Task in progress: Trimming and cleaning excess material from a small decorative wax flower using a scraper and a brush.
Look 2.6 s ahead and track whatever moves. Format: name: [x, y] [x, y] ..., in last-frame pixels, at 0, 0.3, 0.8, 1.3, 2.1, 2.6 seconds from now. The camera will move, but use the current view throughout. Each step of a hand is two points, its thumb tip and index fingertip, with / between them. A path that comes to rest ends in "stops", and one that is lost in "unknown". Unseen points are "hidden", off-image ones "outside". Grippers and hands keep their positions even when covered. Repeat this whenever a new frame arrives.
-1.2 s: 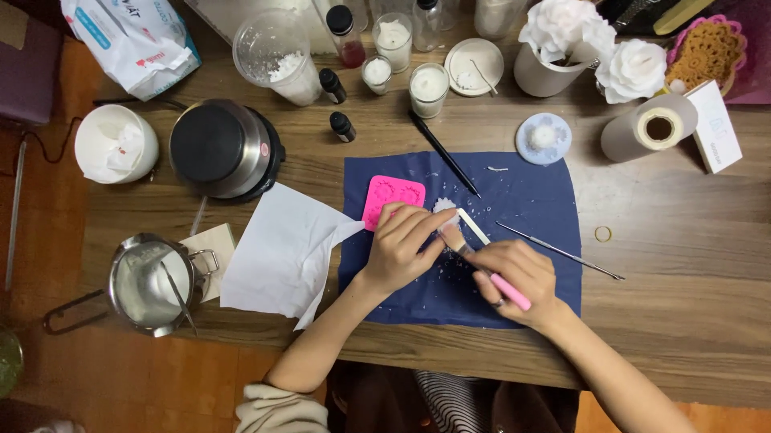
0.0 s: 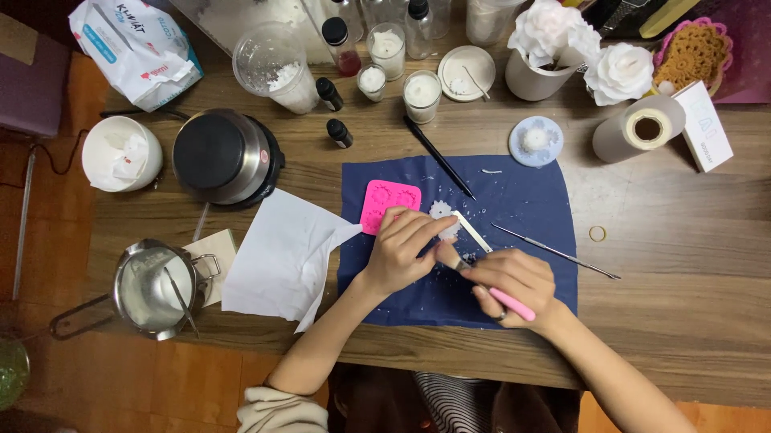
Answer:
pink-handled brush: [488, 287] [488, 276] [502, 279] [492, 272] [501, 261] [481, 286]
right hand: [474, 286]/[465, 277] [473, 276]/[464, 267] [490, 278]/[480, 269] [481, 269]/[477, 263] [488, 257]/[483, 248] [470, 282]/[463, 274]

